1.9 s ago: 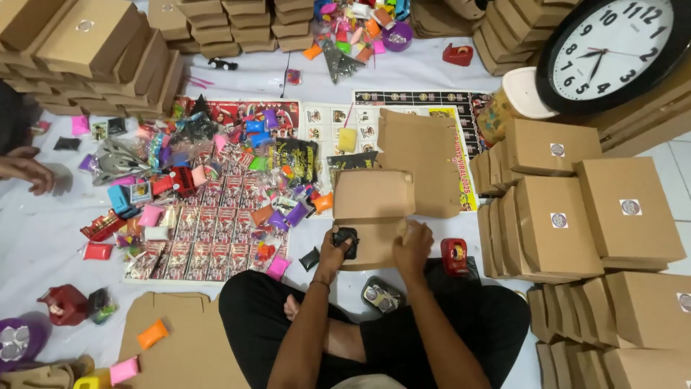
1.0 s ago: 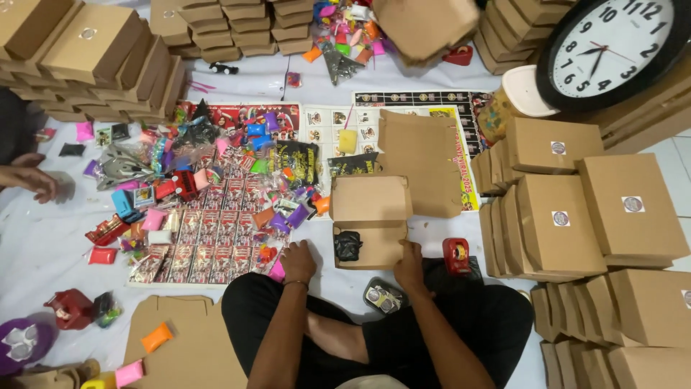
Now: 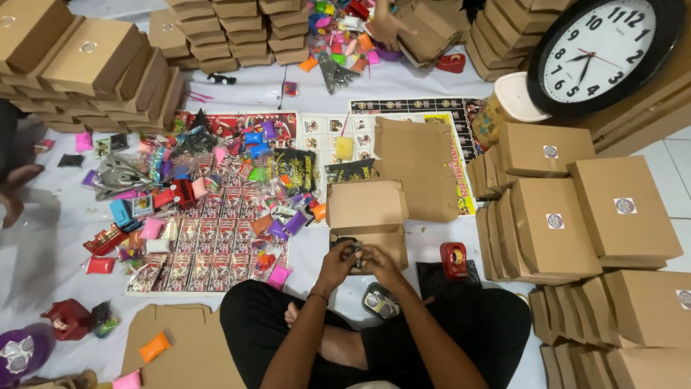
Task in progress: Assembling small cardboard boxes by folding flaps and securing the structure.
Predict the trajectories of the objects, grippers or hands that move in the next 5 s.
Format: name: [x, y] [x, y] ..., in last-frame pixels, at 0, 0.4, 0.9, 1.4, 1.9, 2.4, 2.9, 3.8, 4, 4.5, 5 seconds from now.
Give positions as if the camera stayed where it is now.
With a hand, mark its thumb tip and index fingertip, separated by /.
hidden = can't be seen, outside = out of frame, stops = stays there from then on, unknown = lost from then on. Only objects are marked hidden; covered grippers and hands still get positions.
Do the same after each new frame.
small black packet: [357, 254] [364, 252] [368, 251] [369, 245] [349, 243] [321, 249] [294, 254] stops
left hand: [362, 254]/[354, 244] [342, 249]/[331, 234] [348, 254]/[331, 245] [346, 252]/[335, 242] [356, 247]/[347, 238] [312, 243]/[293, 232] [344, 256]/[337, 257] [348, 255]/[336, 250] stops
right hand: [361, 264]/[360, 245] [363, 261]/[371, 245] [367, 258]/[375, 246] [369, 253]/[378, 242] [354, 257]/[356, 243] [373, 260]/[371, 252] [377, 276]/[377, 271] [382, 294]/[381, 293] stops

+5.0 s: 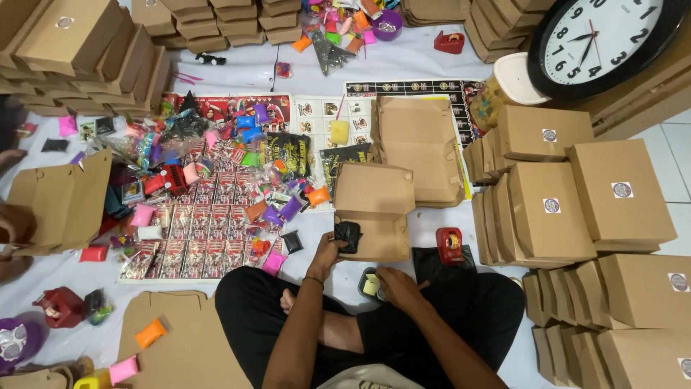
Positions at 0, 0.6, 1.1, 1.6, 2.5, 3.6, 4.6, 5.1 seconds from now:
small brown cardboard box: [373, 213] [371, 211] [372, 213] [373, 213] [363, 203] stops
small yellow paper slip: [371, 284] [371, 284] [373, 280] [382, 262] [381, 242] hidden [389, 287] [389, 287]
round logo sticker: hidden hidden hidden hidden hidden hidden [390, 252] [389, 233]
right hand: [381, 277]/[381, 280] [385, 280]/[380, 281] [382, 279]/[381, 279] [387, 265]/[385, 259] [389, 244]/[384, 237] [375, 281]/[374, 274] [396, 259]/[385, 240] [389, 240]/[387, 222]

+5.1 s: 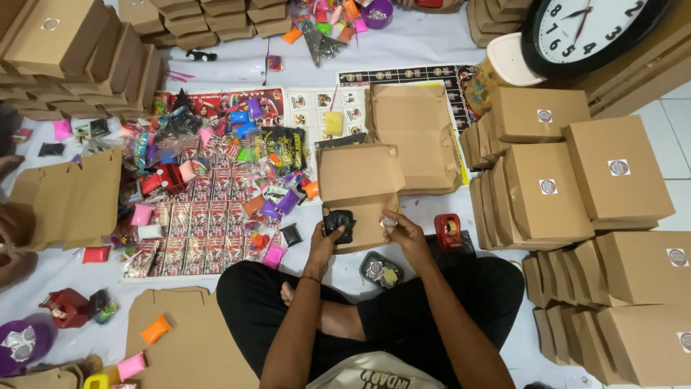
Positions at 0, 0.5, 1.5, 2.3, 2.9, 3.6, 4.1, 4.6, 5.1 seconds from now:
small brown cardboard box: [361, 196] [363, 198] [368, 197] [370, 200] [369, 222] [366, 214] [364, 214] [364, 210] [359, 210]
round logo sticker: [388, 221] [388, 217] [371, 224] [367, 232] [367, 232] hidden hidden hidden hidden
left hand: [344, 225]/[333, 219] [345, 226]/[334, 220] [348, 226]/[339, 216] [356, 232]/[344, 222] [318, 215]/[331, 214] [323, 218]/[332, 215] [327, 216]/[326, 218] [335, 217]/[330, 218] [333, 215]/[325, 217]
right hand: [388, 229]/[386, 211] [387, 224]/[392, 201] [371, 221]/[374, 214] [413, 180]/[427, 174] [408, 203]/[406, 191] [413, 215]/[410, 195] [407, 208]/[408, 208] [398, 219]/[407, 207] [392, 221]/[401, 209]

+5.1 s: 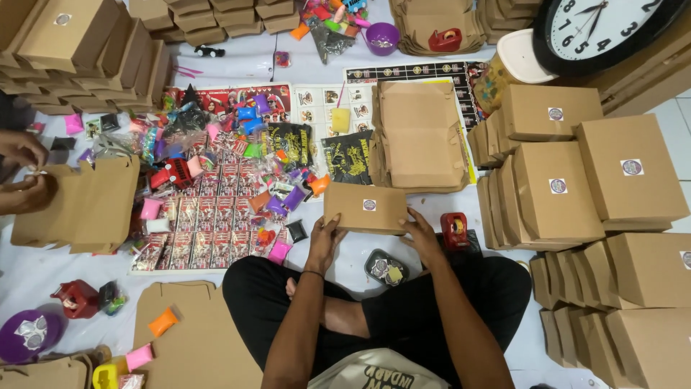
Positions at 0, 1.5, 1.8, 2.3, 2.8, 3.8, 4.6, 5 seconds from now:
right hand: [398, 219]/[407, 208] [402, 225]/[407, 213] [439, 224]/[442, 218] [458, 239]/[458, 239] [455, 229]/[454, 231] [454, 234]/[455, 234] [457, 235]/[471, 226] [456, 237]/[471, 226]

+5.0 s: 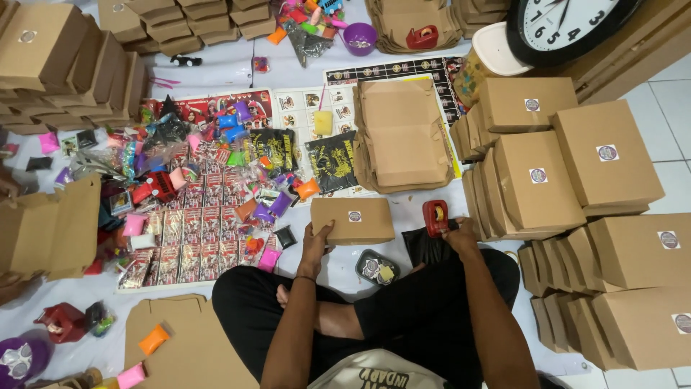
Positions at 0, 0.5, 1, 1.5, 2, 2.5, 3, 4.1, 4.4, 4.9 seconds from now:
left hand: [332, 221]/[318, 222] [331, 220]/[316, 222] [336, 227]/[316, 227] [361, 237]/[363, 229] [365, 236]/[366, 235] [360, 232]/[362, 232] [328, 223]/[325, 219] [345, 225]/[317, 208] stops
right hand: [445, 231]/[458, 219] [443, 231]/[456, 223] [441, 234]/[452, 224] [373, 240]/[379, 212] [366, 239]/[368, 228] [365, 235]/[364, 233] [382, 228]/[383, 224] [402, 205]/[406, 206] [367, 227]/[365, 228] [356, 229]/[354, 230]

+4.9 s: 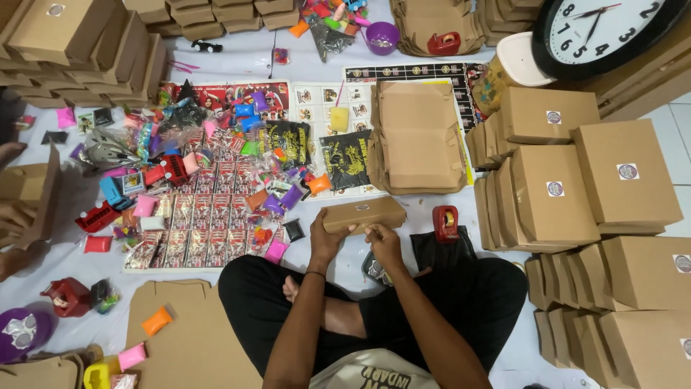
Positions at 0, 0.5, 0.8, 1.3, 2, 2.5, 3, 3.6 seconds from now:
small brown cardboard box: [364, 215] [364, 214] [365, 214] [366, 215] [370, 217] [383, 207] [485, 174] [574, 177]
left hand: [356, 223]/[327, 205] [356, 223]/[327, 205] [357, 224]/[328, 206] [357, 223]/[328, 205] [364, 229]/[338, 206] [359, 211]/[337, 195] [459, 182]/[420, 158] [567, 213]/[543, 184]
right hand: [368, 230]/[365, 232] [366, 229]/[365, 234] [367, 229]/[367, 234] [369, 232]/[373, 241] [418, 209]/[417, 213] [422, 228]/[429, 216] [519, 212]/[542, 208] [577, 222]/[589, 232]

